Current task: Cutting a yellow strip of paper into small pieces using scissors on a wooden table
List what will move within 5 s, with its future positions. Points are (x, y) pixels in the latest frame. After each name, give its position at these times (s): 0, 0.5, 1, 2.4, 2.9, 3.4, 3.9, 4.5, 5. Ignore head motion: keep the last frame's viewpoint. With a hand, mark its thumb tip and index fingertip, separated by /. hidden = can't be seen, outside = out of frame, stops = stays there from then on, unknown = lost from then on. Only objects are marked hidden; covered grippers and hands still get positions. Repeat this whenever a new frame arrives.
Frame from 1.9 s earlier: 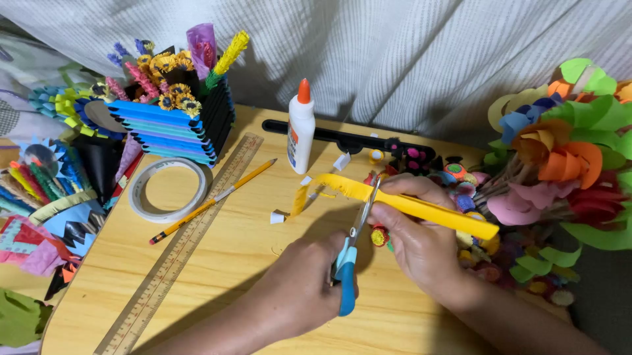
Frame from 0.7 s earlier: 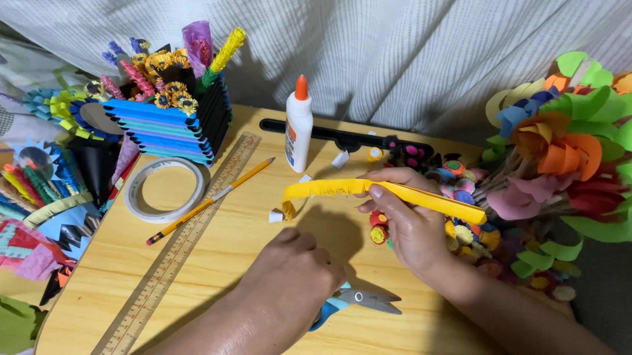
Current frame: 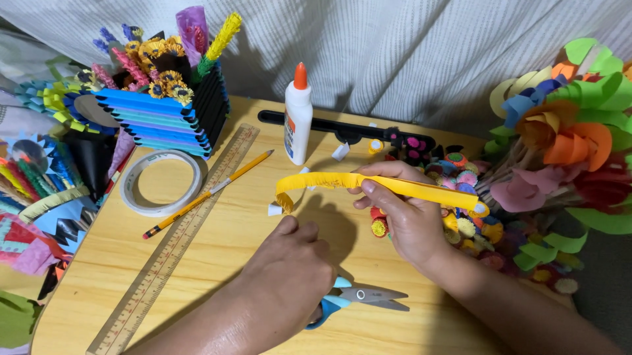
yellow fringed paper strip: (359, 181) (357, 184) (373, 170) (348, 208) (349, 209) (344, 210) (343, 211) (344, 216) (341, 216)
left hand: (307, 302)/(307, 294) (306, 300)/(319, 283) (321, 204)/(302, 180) (335, 210)/(336, 219) (342, 228)/(336, 231) (336, 216)/(338, 226) (338, 215)/(340, 228) (333, 216)/(333, 224) (336, 209)/(335, 223)
right hand: (365, 185)/(361, 173) (363, 186)/(367, 165) (386, 174)/(380, 155) (358, 185)/(349, 212) (355, 197)/(351, 203) (350, 204)/(345, 212) (349, 203)/(345, 213) (344, 208)/(343, 218) (348, 205)/(346, 217)

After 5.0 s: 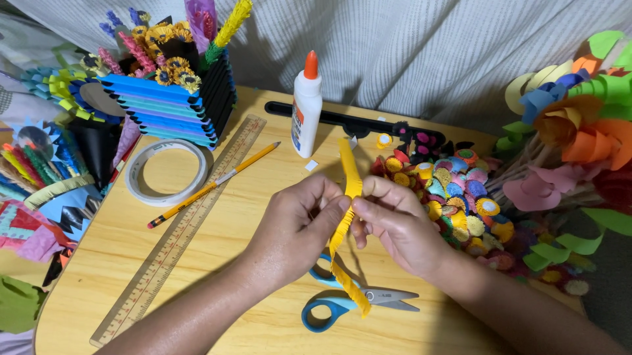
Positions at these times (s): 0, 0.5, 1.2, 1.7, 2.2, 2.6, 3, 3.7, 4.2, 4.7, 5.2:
yellow fringed paper strip: (350, 210) (347, 209) (349, 209) (351, 207) (351, 208) (353, 209) (353, 210) (382, 220) (366, 183) (358, 171) (355, 170)
left hand: (345, 202)/(344, 216) (339, 194)/(342, 215) (345, 197)/(342, 217) (352, 201)/(349, 220) (360, 199)/(359, 221) (356, 204)/(352, 224) (354, 204)/(353, 223) (356, 257)/(346, 265) (301, 184)/(291, 196) (343, 305)/(345, 289) (329, 302)/(334, 283)
right hand: (357, 199)/(355, 211) (356, 200)/(349, 210) (356, 198)/(351, 208) (370, 185)/(358, 201) (355, 202)/(358, 210) (355, 207)/(358, 209) (359, 201)/(360, 206) (417, 169)/(383, 150) (387, 176)/(384, 168) (381, 172)/(376, 163) (381, 172)/(376, 161)

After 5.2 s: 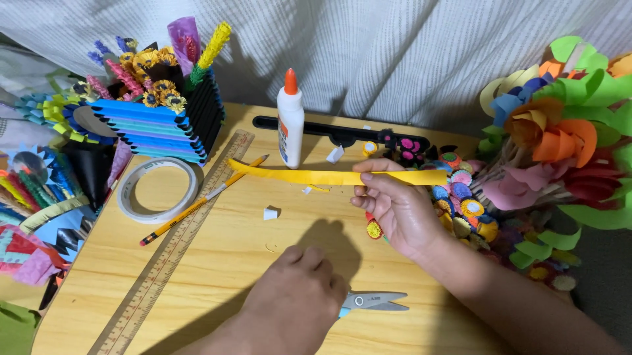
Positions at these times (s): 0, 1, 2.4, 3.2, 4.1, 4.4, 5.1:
blue-handled scissors: (351, 301) (362, 240) (349, 227) (348, 230) stops
yellow fringed paper strip: (339, 178) (373, 160) (370, 187) stops
left hand: (320, 309)/(324, 290) (375, 282)/(370, 252) (360, 265)/(355, 229) (362, 268)/(352, 244) (344, 268)/(342, 250) (337, 270)/(347, 238) (339, 271)/(341, 252)
right hand: (364, 178)/(358, 169) (385, 164)/(385, 154) (367, 192)/(378, 182) (370, 189)/(374, 178) (371, 188)/(377, 177) (374, 193)/(385, 180) (370, 193)/(381, 185)

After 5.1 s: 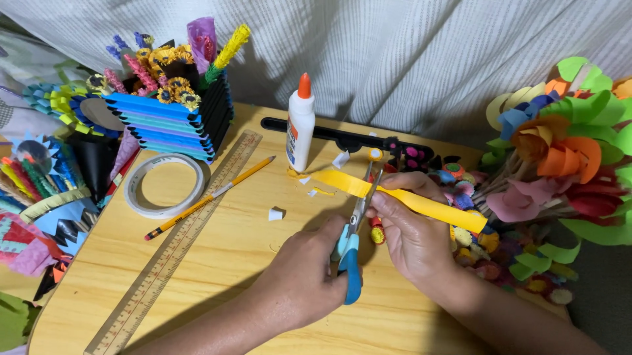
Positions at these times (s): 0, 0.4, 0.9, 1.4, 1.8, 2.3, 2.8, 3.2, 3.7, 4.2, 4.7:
left hand: (344, 273)/(347, 253) (344, 274)/(346, 254) (343, 273)/(350, 252) (345, 277)/(348, 254) (342, 277)/(344, 255) (342, 278)/(343, 258) (342, 280)/(343, 257) (337, 276)/(342, 249) (341, 278)/(344, 253) (344, 279)/(357, 246) (346, 280)/(347, 260)

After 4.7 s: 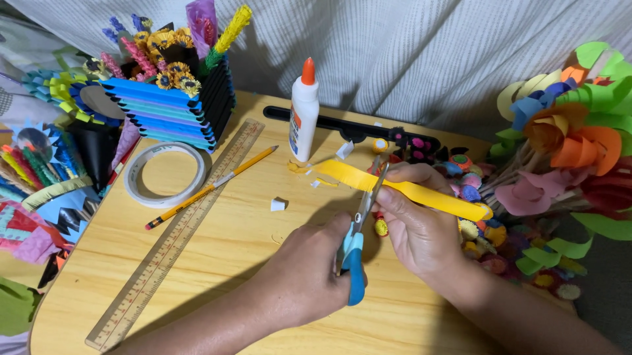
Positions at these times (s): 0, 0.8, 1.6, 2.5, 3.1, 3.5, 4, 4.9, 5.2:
left hand: (349, 273)/(350, 253) (348, 271)/(350, 250) (341, 267)/(341, 251) (338, 266)/(343, 250) (348, 272)/(364, 238) (351, 272)/(356, 251) (347, 272)/(357, 252) (350, 274)/(355, 253) (342, 270)/(350, 255)

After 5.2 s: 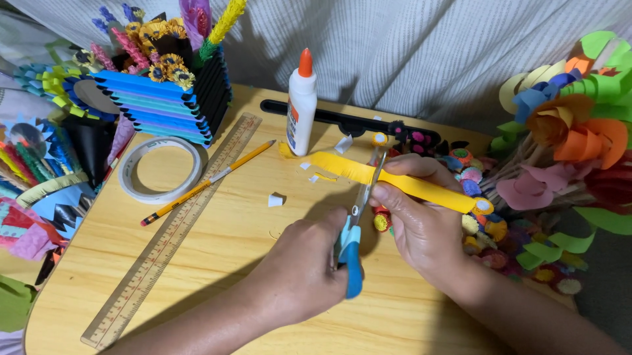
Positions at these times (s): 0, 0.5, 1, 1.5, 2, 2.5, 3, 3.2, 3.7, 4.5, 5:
blue-handled scissors: (353, 224) (352, 225) (353, 225) (353, 225) (354, 226) (354, 226) (354, 227) (351, 222) (355, 288) (360, 297) (352, 299)
yellow fringed paper strip: (373, 176) (370, 176) (369, 177) (369, 176) (368, 174) (366, 172) (365, 171) (370, 157) (367, 156) (368, 170) (360, 206)
left hand: (341, 266)/(349, 251) (344, 269)/(353, 248) (344, 271)/(350, 249) (345, 269)/(347, 253) (345, 269)/(348, 252) (342, 265)/(340, 255) (344, 266)/(341, 257) (354, 267)/(336, 253) (311, 279)/(336, 284) (327, 292)/(330, 289) (353, 224)/(345, 217)
right hand: (379, 189)/(392, 173) (377, 188)/(390, 172) (377, 190)/(389, 174) (377, 191)/(389, 174) (377, 189)/(390, 172) (379, 186)/(391, 169) (378, 187)/(390, 170) (398, 167)/(405, 147) (396, 158)/(400, 152) (387, 162)/(380, 164) (363, 199)/(351, 198)

